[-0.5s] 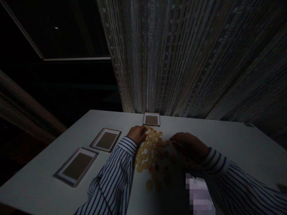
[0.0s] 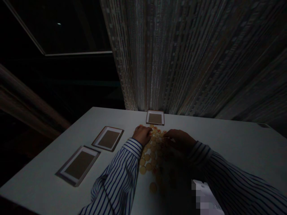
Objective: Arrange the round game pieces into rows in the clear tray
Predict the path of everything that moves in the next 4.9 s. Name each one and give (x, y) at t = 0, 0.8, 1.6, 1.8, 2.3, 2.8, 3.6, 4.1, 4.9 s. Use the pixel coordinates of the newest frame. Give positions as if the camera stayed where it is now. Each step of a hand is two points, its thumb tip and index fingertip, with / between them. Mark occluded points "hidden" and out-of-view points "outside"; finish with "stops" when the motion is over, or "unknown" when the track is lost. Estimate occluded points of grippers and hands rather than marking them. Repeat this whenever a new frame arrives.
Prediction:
round wooden game piece with red character: hidden hidden hidden (152, 131) (154, 128) (157, 127) (168, 133) (182, 144) (196, 155)
left hand: (150, 135)/(152, 131) (150, 134)/(152, 131) (151, 135)/(152, 131) (151, 133)/(152, 129) (154, 131)/(155, 124) (158, 130)/(158, 123) (168, 136)/(169, 129) (183, 147)/(184, 138) (194, 158)/(197, 149)
right hand: (167, 139)/(164, 138) (169, 140)/(166, 140) (170, 141)/(167, 139) (170, 141)/(166, 139) (171, 141)/(167, 139) (175, 140)/(171, 137) (196, 147)/(188, 143) (211, 154)/(202, 150) (222, 158)/(214, 155)

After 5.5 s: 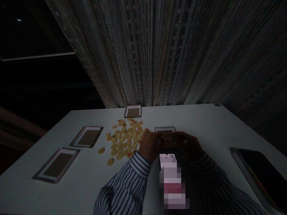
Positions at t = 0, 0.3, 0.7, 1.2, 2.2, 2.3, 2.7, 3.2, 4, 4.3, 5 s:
left hand: (161, 140)/(162, 135) (164, 144)/(165, 140) (166, 147)/(167, 140) (167, 149)/(167, 141) (166, 146)/(166, 141) (166, 147)/(166, 141) (166, 146)/(166, 141) (167, 146)/(169, 141) (165, 145)/(167, 141) stops
right hand: (174, 137)/(172, 135) (171, 140)/(168, 139) (170, 143)/(165, 140) (169, 143)/(166, 141) (171, 142)/(167, 139) (170, 143)/(167, 139) (171, 143)/(167, 140) (171, 143)/(168, 140) (170, 144)/(167, 138) (170, 144)/(166, 139) (168, 146)/(165, 140)

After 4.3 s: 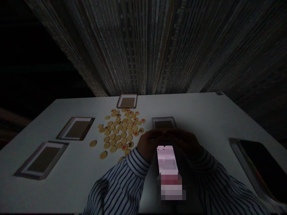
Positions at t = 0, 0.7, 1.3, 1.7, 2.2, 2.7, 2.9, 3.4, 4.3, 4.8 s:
left hand: (163, 137)/(163, 132) (163, 136)/(165, 133) (162, 135)/(163, 132) (156, 134)/(157, 130) stops
right hand: (169, 137)/(164, 131) (167, 139)/(164, 132) (168, 139)/(165, 132) (176, 133)/(174, 128) (177, 130)/(175, 127) (173, 129)/(173, 127) (172, 129)/(172, 126) (172, 129)/(171, 127) (174, 130)/(171, 126) (175, 131)/(171, 127)

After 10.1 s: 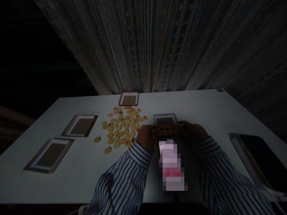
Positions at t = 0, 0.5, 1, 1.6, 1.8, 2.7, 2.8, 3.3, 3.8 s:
left hand: (156, 130)/(156, 127) (155, 131)/(156, 127) (155, 131)/(157, 127) (154, 130)/(156, 127) (152, 127)/(155, 126) (118, 126)/(121, 125) (113, 124)/(115, 123) (106, 116)/(108, 114) (110, 112)/(112, 108)
right hand: (179, 127)/(178, 123) (179, 127)/(177, 122) (178, 127)/(176, 122) (179, 125)/(177, 122) (181, 123)/(178, 121) (171, 120)/(168, 121) (166, 119)/(164, 120) (141, 113)/(139, 113) (126, 111)/(126, 112)

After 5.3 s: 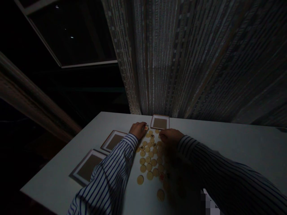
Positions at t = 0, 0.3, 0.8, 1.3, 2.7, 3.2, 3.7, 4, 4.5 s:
round wooden game piece with red character: (146, 128) (148, 127) (151, 130) (158, 136) (186, 157) (193, 161) (199, 162) (203, 164) (212, 170)
left hand: (145, 130)/(147, 125) (147, 129)/(148, 124) (150, 133)/(151, 125) (156, 140)/(157, 130) (183, 160)/(185, 146) (189, 166)/(192, 151) (195, 166)/(199, 153) (200, 169)/(203, 155) (209, 174)/(209, 161)
right hand: (162, 137)/(161, 138) (163, 137)/(162, 138) (168, 139)/(165, 139) (177, 145)/(172, 142) (218, 164)/(207, 158) (224, 172)/(212, 165) (227, 173)/(217, 167) (233, 175)/(223, 169) (233, 176)/(224, 172)

